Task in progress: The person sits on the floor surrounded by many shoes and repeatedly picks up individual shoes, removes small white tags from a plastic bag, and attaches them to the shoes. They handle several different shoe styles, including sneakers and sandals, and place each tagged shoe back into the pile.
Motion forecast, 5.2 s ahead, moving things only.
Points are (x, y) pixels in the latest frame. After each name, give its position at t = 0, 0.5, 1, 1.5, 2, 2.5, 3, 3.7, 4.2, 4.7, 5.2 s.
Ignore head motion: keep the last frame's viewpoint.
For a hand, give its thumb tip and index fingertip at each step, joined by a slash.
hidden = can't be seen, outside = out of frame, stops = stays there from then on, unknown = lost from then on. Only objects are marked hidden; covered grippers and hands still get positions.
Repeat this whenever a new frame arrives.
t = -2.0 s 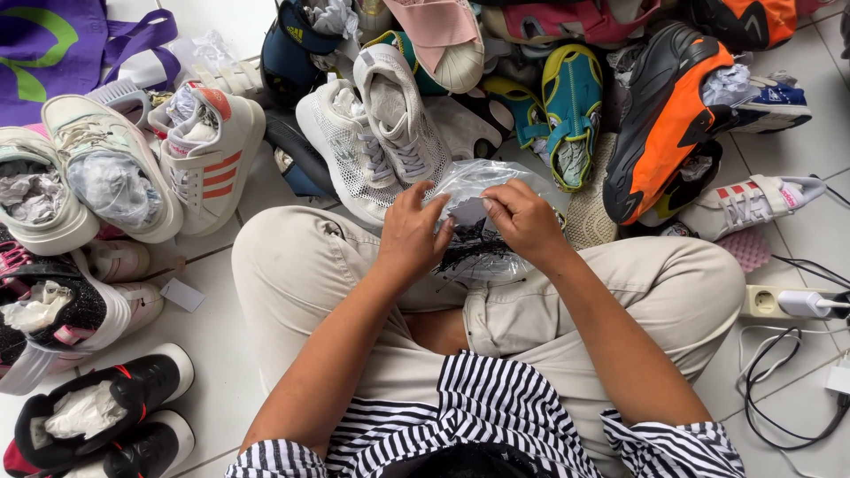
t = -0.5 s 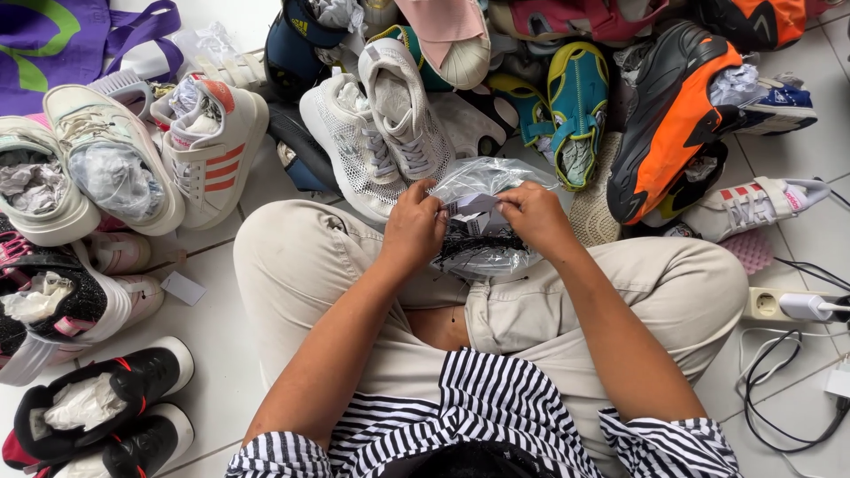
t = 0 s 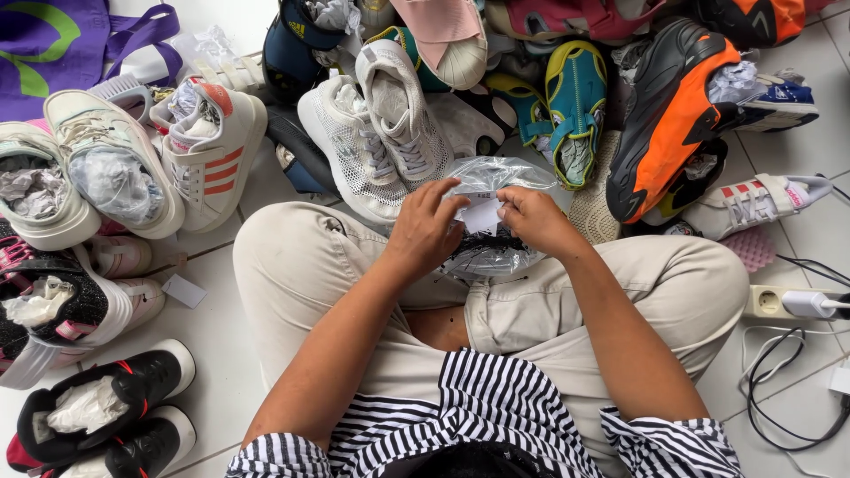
small white printed tag: (478, 215) (475, 216) (463, 212) (455, 211) (458, 226) (456, 230) (454, 227) hidden hidden (453, 217) (461, 224)
thin black tag fastener: hidden hidden hidden hidden hidden hidden hidden (513, 186) (577, 146) (565, 152) (553, 158)
left hand: (460, 221)/(466, 204) (463, 220)/(467, 212) (451, 212)/(458, 201) (446, 198)/(451, 199) (462, 215)/(461, 218) (457, 213)/(457, 216) (451, 207)/(453, 211) (470, 232)/(469, 229) (465, 231)/(465, 226) (446, 199)/(447, 201) (457, 210)/(457, 212)
right hand: (503, 213)/(494, 202) (495, 205)/(494, 202) (497, 244)/(498, 237) (508, 213)/(498, 209) (520, 194)/(515, 190) (509, 217)/(507, 214) (529, 196)/(525, 192) (509, 186)/(506, 182) (575, 148)/(572, 149) (561, 155)/(558, 154) (549, 161)/(546, 159)

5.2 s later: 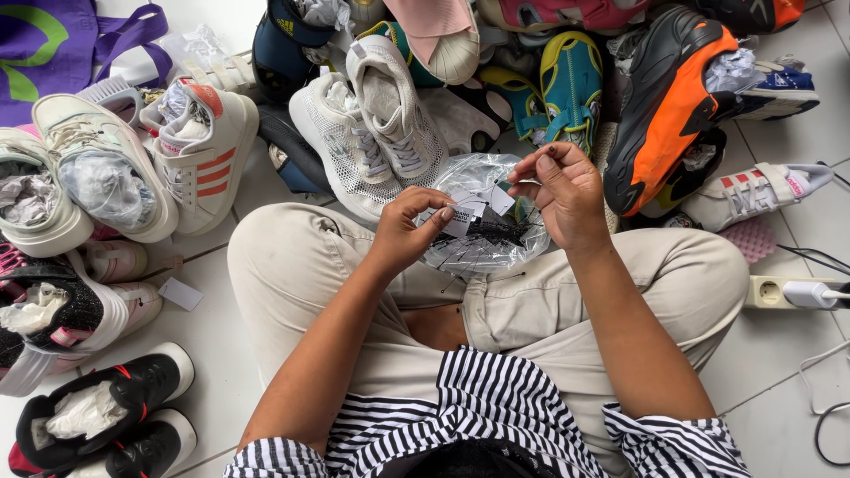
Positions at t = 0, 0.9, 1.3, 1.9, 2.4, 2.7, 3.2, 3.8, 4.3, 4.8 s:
thin black tag fastener: (547, 154) (541, 163) (514, 180) (472, 206) hidden hidden hidden hidden hidden hidden
left hand: (451, 209)/(451, 211) (437, 197)/(438, 198) (456, 211)/(456, 211) (452, 206)/(457, 203) (457, 208)/(461, 209) (458, 209)/(461, 210) (459, 209)/(465, 213) (463, 213)/(466, 216) (454, 210)/(459, 200) (454, 212)/(449, 215)
right hand: (543, 157)/(540, 155) (551, 153)/(552, 150) (497, 189)/(477, 171) (477, 199)/(471, 199) (476, 208)/(472, 210) (472, 206)/(466, 208) (475, 208)/(470, 212) (468, 209)/(462, 213) (473, 213)/(466, 188) (465, 219)/(455, 205)

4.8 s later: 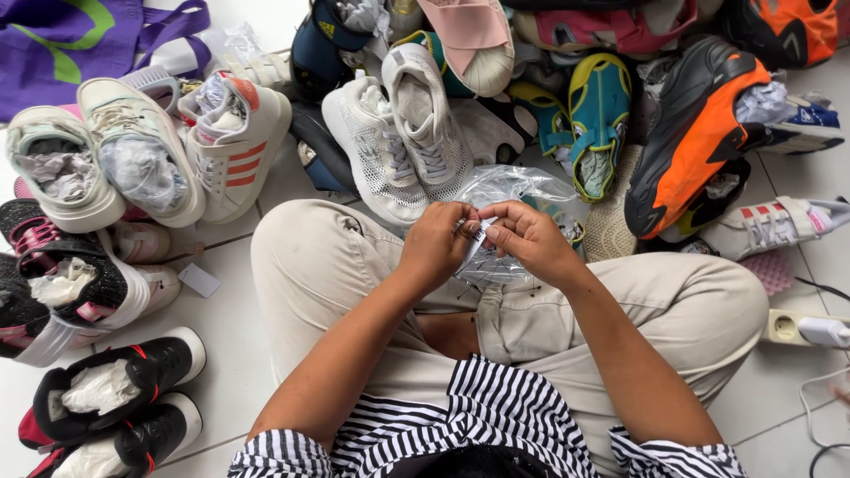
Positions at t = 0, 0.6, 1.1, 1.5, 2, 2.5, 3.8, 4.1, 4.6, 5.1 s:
white mesh sneaker: (425, 119) (425, 119) (425, 119) (425, 119) (425, 119) (427, 111) (412, 92) stops
small white printed tag: (474, 242) (469, 249) hidden hidden hidden hidden hidden (440, 32) hidden hidden
thin black tag fastener: hidden (453, 206) (451, 180) (450, 156) (448, 122) hidden hidden (403, 23) stops
left hand: (476, 221)/(471, 224) (437, 192)/(430, 198) (419, 184)/(417, 192) (420, 185)/(418, 193) (448, 112)/(440, 116) (377, 44)/(373, 40) (388, 35)/(392, 34) (396, 34)/(398, 30) (400, 36)/(402, 38) (400, 36)/(403, 40)
right hand: (487, 230)/(478, 215) (491, 239)/(483, 233) (520, 215)/(514, 207) (529, 209)/(516, 200) (461, 128)/(459, 125) (450, 39)/(451, 46) (413, 31)/(408, 29) (405, 31)/(402, 13) (405, 21)/(403, 13) (403, 24)/(401, 18)

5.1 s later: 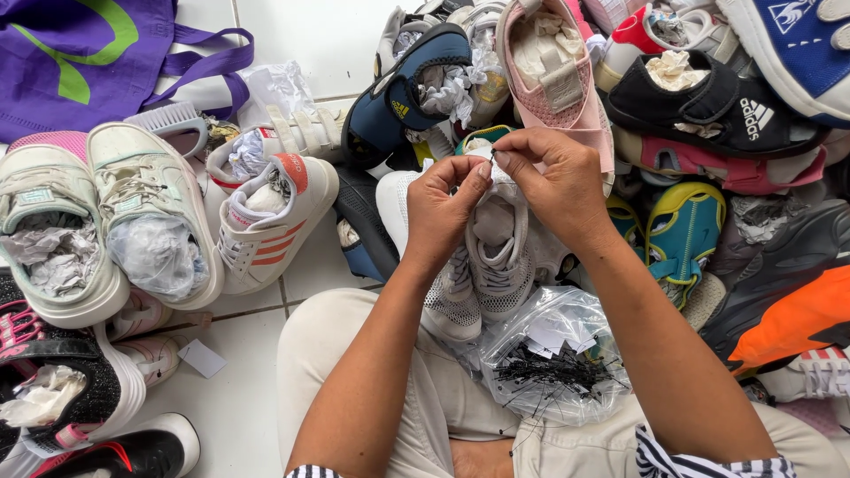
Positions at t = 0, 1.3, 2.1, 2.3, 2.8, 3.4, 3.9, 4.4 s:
white mesh sneaker: (449, 285) (449, 285) (449, 285) (449, 285) (449, 285) (420, 276) (370, 349) (289, 432)
white mesh sneaker: (498, 242) (498, 242) (498, 242) (498, 242) (498, 242) (480, 236) (473, 288) (391, 345)
thin black tag fastener: (491, 153) (489, 152) (479, 152) (477, 152) (470, 151) hidden hidden hidden
left hand: (489, 164)/(488, 164) (487, 163)/(488, 167) (487, 165)/(489, 169) (486, 163)/(488, 169) (452, 156)/(450, 137) (430, 232)/(376, 197) (331, 280)/(312, 264) (357, 469)/(259, 384)
right hand: (495, 150)/(494, 146) (494, 145)/(489, 145) (494, 149)/(491, 156) (491, 152)/(490, 159) (523, 188)/(531, 166) (452, 294)/(517, 213) (465, 295)/(512, 248) (373, 391)/(417, 315)

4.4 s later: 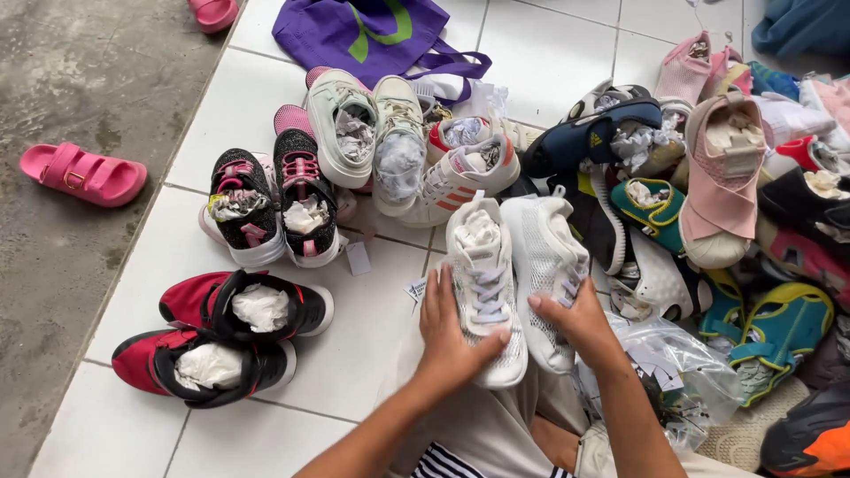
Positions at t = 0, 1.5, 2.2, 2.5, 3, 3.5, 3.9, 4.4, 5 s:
white mesh sneaker: (483, 285) (438, 52) (396, 51) (398, 46) (393, 39) (378, 40) (289, 20) (280, 60) (271, 64)
white mesh sneaker: (547, 276) (491, 78) (444, 71) (441, 78) (441, 78) (441, 78) (413, 36) (352, 48) (354, 52)
white sneaker with orange stripes: (462, 183) (462, 183) (462, 183) (462, 183) (452, 181) (439, 189) stops
left hand: (512, 337)/(446, 262) (448, 92)/(443, 57) (406, 103)/(405, 68) (408, 96)/(400, 59) (407, 89)/(403, 46) (356, 69)/(368, 54) (279, 69)/(291, 44) (300, 106)/(284, 82) (287, 101)/(273, 86)
right hand: (520, 304)/(556, 275) (509, 77)/(498, 90) (428, 108)/(442, 88) (459, 103)/(472, 71) (480, 161)/(488, 143) (436, 119)/(465, 97) (408, 91)/(414, 64) (383, 92)/(370, 57) (475, 200)/(475, 170)

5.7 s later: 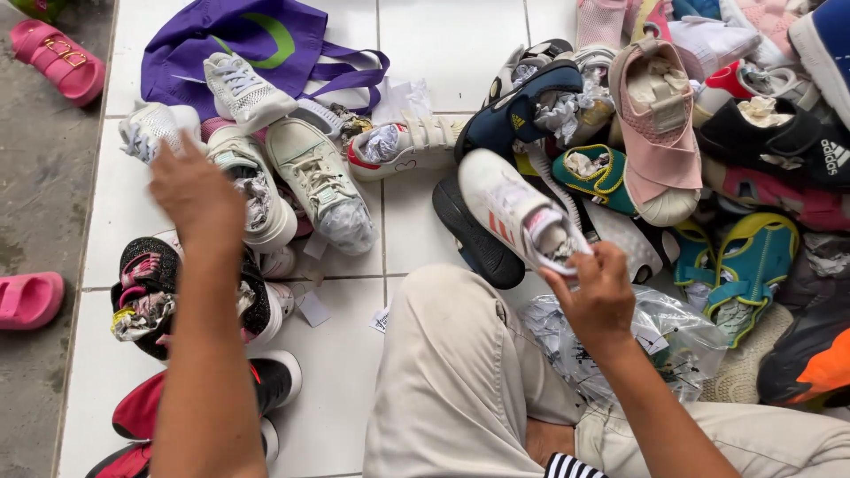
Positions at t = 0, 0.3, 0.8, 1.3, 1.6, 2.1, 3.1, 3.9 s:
white sneaker with orange stripes: (521, 215) (540, 227) (538, 232) (609, 231) (704, 257) (667, 247) (553, 199) (461, 147)
cream velcro sneaker with red heel: (405, 143) (405, 143) (421, 136) (467, 140) (588, 201) (575, 223) (459, 120) (420, 154)
left hand: (217, 191)/(177, 133) (389, 190)/(381, 149) (382, 170)/(365, 129) (443, 181)/(393, 159) (556, 258)/(520, 235) (565, 297)/(525, 263) (481, 195)/(419, 188) (439, 198)/(415, 173)
right hand: (546, 271)/(579, 261) (552, 282)/(580, 280) (563, 280)/(582, 280) (621, 307)/(646, 321) (683, 341)/(718, 369) (640, 320)/(673, 343) (543, 280)/(564, 289) (485, 256)/(526, 224)

